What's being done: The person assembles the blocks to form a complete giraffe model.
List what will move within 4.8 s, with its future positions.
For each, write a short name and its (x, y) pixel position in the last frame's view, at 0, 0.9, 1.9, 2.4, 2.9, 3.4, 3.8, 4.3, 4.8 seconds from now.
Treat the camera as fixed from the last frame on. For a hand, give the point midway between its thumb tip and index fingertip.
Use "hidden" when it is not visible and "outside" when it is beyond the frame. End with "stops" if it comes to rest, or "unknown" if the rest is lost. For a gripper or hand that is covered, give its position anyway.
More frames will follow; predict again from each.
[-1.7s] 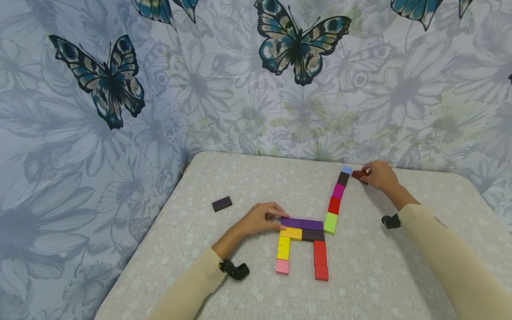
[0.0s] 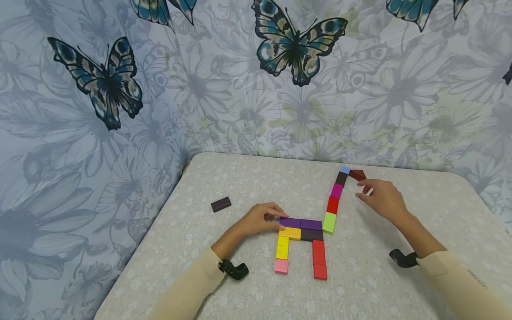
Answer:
dark purple-black rectangular block: (221, 204) (221, 204) (221, 204) (222, 204) (223, 204) (228, 210) (234, 212) (254, 220) (267, 223)
left hand: (280, 223) (280, 223) (240, 196) (217, 201) (216, 205) (222, 210) (229, 213) (247, 221) (261, 226)
right hand: (351, 191) (326, 227) stops

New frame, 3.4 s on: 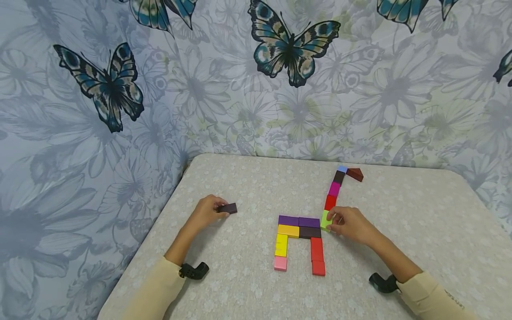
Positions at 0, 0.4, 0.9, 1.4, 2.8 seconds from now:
dark purple-black rectangular block: (227, 209) (234, 211) (253, 219) (265, 222) (268, 222)
left hand: (221, 210) (228, 212) (246, 220) (260, 224) (263, 224)

